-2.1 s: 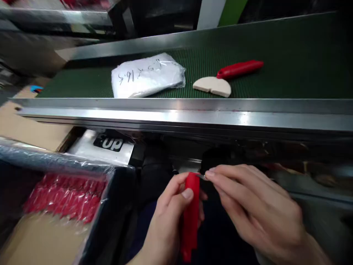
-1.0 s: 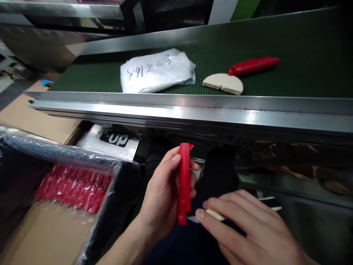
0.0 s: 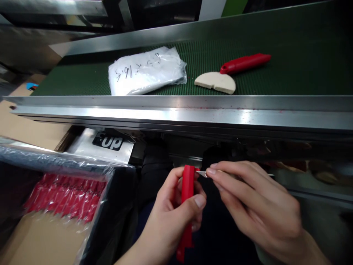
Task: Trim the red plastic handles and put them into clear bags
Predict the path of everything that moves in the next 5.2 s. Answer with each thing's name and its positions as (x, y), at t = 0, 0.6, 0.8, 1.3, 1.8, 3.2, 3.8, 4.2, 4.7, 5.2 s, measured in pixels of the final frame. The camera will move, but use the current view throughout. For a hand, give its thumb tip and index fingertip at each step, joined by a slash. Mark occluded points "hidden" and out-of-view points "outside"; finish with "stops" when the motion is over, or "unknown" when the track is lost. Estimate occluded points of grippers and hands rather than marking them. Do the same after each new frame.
red plastic handle: (187, 210) (197, 216) (185, 217) (190, 227) (189, 239) (197, 216) (194, 214) (194, 217) (191, 216) (185, 220)
cream-handled craft knife: (234, 174) (266, 164) (233, 181) (236, 188) (243, 191) (250, 181) (249, 180) (249, 183) (243, 182) (242, 182)
left hand: (206, 194)/(200, 179) (219, 221)/(215, 198) (199, 199)/(205, 181) (201, 205)/(208, 189) (202, 217)/(208, 195) (219, 202)/(208, 180) (215, 196)/(204, 180) (214, 200)/(204, 181) (210, 200)/(202, 181) (208, 206)/(200, 187)
right hand: (224, 186)/(209, 175) (249, 169)/(242, 156) (231, 195)/(214, 186) (231, 201)/(214, 193) (235, 204)/(217, 195) (241, 194)/(226, 184) (237, 192)/(222, 183) (235, 196)/(221, 186) (231, 195)/(217, 185) (234, 189)/(218, 180)

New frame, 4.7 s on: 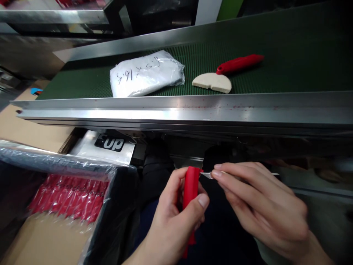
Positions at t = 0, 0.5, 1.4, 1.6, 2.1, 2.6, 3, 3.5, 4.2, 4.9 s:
red plastic handle: (190, 208) (185, 211) (189, 228) (187, 224) (176, 211) (165, 195) (160, 194) (159, 196) (163, 197) (163, 220)
cream-handled craft knife: (239, 174) (239, 174) (241, 184) (241, 179) (238, 200) (209, 220) (210, 219) (198, 229) (202, 231) (236, 195)
left hand: (208, 191)/(201, 175) (206, 197)/(199, 181) (198, 203)/(210, 188) (187, 193)/(208, 183) (172, 173)/(194, 168) (158, 165)/(174, 159) (154, 167)/(167, 160) (152, 167)/(166, 160) (154, 168)/(168, 161) (162, 176)/(188, 175)
right hand: (229, 188)/(214, 178) (231, 182)/(215, 172) (233, 197)/(216, 188) (229, 189)/(215, 179) (233, 210)/(219, 203) (201, 234)/(181, 234) (205, 231)/(183, 232) (196, 239)/(173, 240) (197, 242)/(177, 241) (221, 206)/(207, 203)

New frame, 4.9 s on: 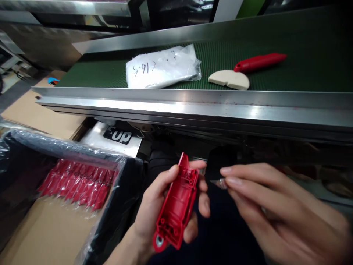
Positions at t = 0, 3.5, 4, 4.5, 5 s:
red plastic handle: (177, 204) hidden (168, 153) (181, 161) (190, 166)
cream-handled craft knife: (254, 185) (293, 77) stops
small clear plastic bag: hidden (198, 79) (194, 154) (203, 160) (218, 163)
right hand: (237, 195)/(228, 188) (203, 60)/(204, 72) (215, 144)/(209, 140) (214, 158)/(205, 156) (223, 157)/(224, 167)

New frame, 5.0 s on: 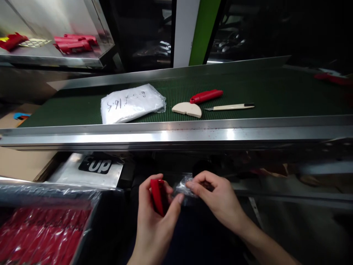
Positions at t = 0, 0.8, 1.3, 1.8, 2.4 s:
red plastic handle: (158, 197) (176, 192) (196, 192) (173, 199) (158, 205)
small clear plastic bag: (184, 188) (187, 189) (172, 193) (167, 196) (159, 194)
left hand: (179, 192)/(161, 177) (179, 196)/(174, 176) (164, 185)/(161, 188) (156, 191)/(158, 195) (146, 190)/(151, 191)
right hand: (189, 181)/(193, 190) (187, 197)/(192, 197) (217, 205)/(214, 198) (196, 216)/(185, 215) (179, 219)/(164, 221)

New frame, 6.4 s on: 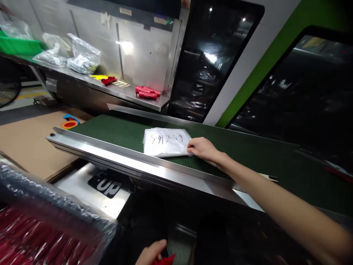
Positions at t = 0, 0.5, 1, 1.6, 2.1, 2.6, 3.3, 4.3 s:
red plastic handle: hidden hidden (189, 263) outside (210, 247) (216, 250) (224, 254) (196, 254)
small clear plastic bag: hidden (189, 156) (210, 227) (222, 254) (224, 246) (206, 250) (203, 244) (185, 241)
right hand: (185, 150)/(189, 150) (197, 152)/(199, 160) (222, 248)/(222, 254) (226, 259)/outside (235, 263)/(234, 256) unknown

